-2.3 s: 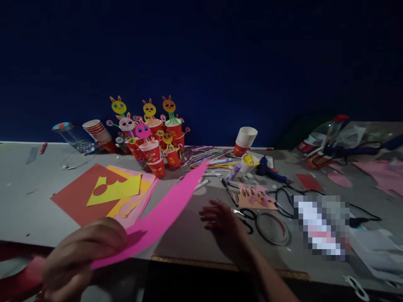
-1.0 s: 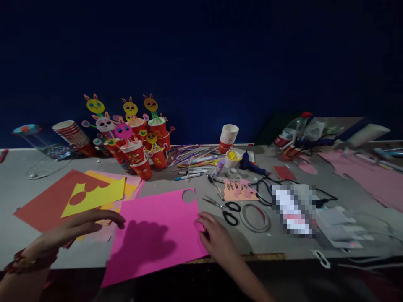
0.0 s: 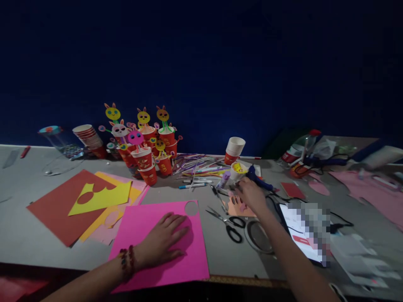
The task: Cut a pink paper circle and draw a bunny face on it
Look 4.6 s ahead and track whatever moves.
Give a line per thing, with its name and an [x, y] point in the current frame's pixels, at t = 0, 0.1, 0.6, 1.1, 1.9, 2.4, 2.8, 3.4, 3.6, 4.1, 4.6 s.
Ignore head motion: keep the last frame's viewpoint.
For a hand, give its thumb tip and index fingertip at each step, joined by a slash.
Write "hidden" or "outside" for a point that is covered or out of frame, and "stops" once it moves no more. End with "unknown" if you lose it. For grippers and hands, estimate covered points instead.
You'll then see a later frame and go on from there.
small clear tape roll: hidden [242, 192] [192, 226] [192, 226] [186, 214] [176, 206] [175, 204] [192, 226] [192, 224] stops
left hand: [183, 253]/[192, 227] [184, 253]/[191, 227] [183, 252]/[187, 227] [193, 237]/[195, 216] [185, 221]/[185, 207] [175, 208]/[175, 200] [175, 204]/[175, 200] [193, 237]/[194, 216] [193, 235]/[196, 214] [191, 231]/[193, 215] [190, 230]/[194, 213]

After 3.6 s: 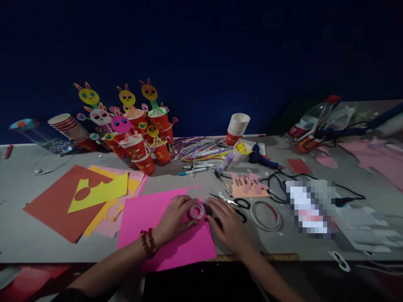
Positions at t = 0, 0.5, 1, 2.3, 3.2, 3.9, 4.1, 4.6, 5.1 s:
black and clear pen: [220, 178] [220, 178] [220, 178] [220, 178] [220, 178] [220, 184] [220, 186] [221, 196] [217, 198]
left hand: [197, 221]/[199, 201] [195, 217]/[196, 202] [194, 216]/[197, 200] [197, 216]/[197, 200] [198, 216]/[205, 210] [199, 215]/[203, 215] [199, 216]/[202, 213] [198, 214]/[204, 208] [198, 215]/[204, 208]
right hand: [211, 215]/[205, 202] [205, 219]/[203, 204] [207, 217]/[203, 203] [208, 220]/[201, 205] [207, 224]/[201, 219] [223, 182]/[215, 174] [222, 187]/[213, 185] [216, 195]/[213, 198] [211, 198]/[208, 203]

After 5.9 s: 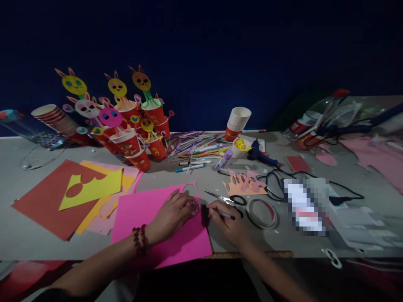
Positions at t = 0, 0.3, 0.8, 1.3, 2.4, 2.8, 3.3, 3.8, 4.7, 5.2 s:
black and clear pen: [220, 214] [219, 226] [221, 232] [206, 235] [226, 219] [212, 237] [196, 237] [189, 238] [215, 241] [209, 219]
right hand: [212, 209]/[208, 213] [212, 222]/[206, 221] [212, 228]/[206, 226] [200, 231]/[191, 228] [218, 217]/[213, 218] [206, 234]/[198, 231] [191, 230]/[183, 227] [182, 232]/[181, 226] [207, 235]/[200, 234] [207, 218]/[195, 208]

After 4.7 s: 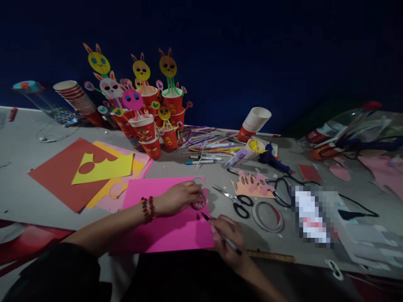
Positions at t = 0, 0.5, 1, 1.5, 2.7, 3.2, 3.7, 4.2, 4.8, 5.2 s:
black and clear pen: [222, 234] [216, 213] [216, 214] [222, 202] [183, 189] [184, 188] [191, 179] [205, 179] [221, 190] [227, 197]
left hand: [198, 202]/[204, 203] [198, 200]/[205, 199] [195, 213]/[205, 203] [193, 217]/[200, 204] [190, 218]/[201, 204] stops
right hand: [214, 227]/[208, 226] [214, 212]/[204, 201] [214, 212]/[204, 201] [216, 201]/[206, 191] [186, 197]/[186, 201] [185, 195]/[186, 198] [190, 186]/[192, 190] [201, 183]/[200, 188] [214, 191]/[212, 196] [220, 195]/[218, 200]

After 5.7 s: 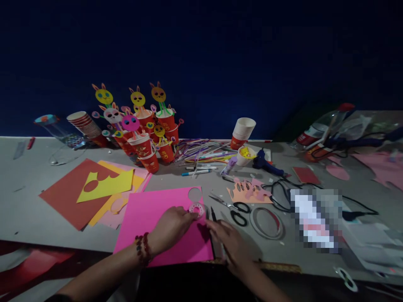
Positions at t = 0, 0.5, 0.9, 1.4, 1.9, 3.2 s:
bright pink paper sheet: [165, 226] [165, 226] [165, 226] [165, 226] [164, 227] [138, 197]
small clear tape roll: [196, 211] [177, 182] [172, 176] [172, 177] [172, 177] hidden
black and clear pen: [219, 234] [215, 237] [216, 236] [223, 217] [210, 185] hidden
left hand: [192, 219]/[196, 216] [176, 191]/[177, 187] [170, 180]/[173, 174] [181, 200]/[182, 192] [173, 192]/[177, 191] [164, 234]/[166, 220]
right hand: [213, 232]/[203, 220] [213, 236]/[200, 226] [216, 237]/[202, 224] [224, 217]/[210, 206] [214, 185]/[210, 184] [203, 224]/[200, 213]

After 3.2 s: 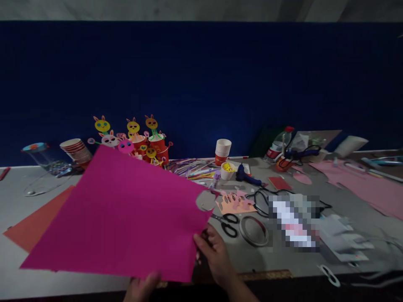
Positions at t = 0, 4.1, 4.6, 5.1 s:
black-handled scissors: [223, 221] [209, 244] [211, 245] [213, 246]
right hand: [196, 233]/[192, 226] [210, 254]/[208, 262] [213, 257]/[214, 262] [215, 259]/[216, 265]

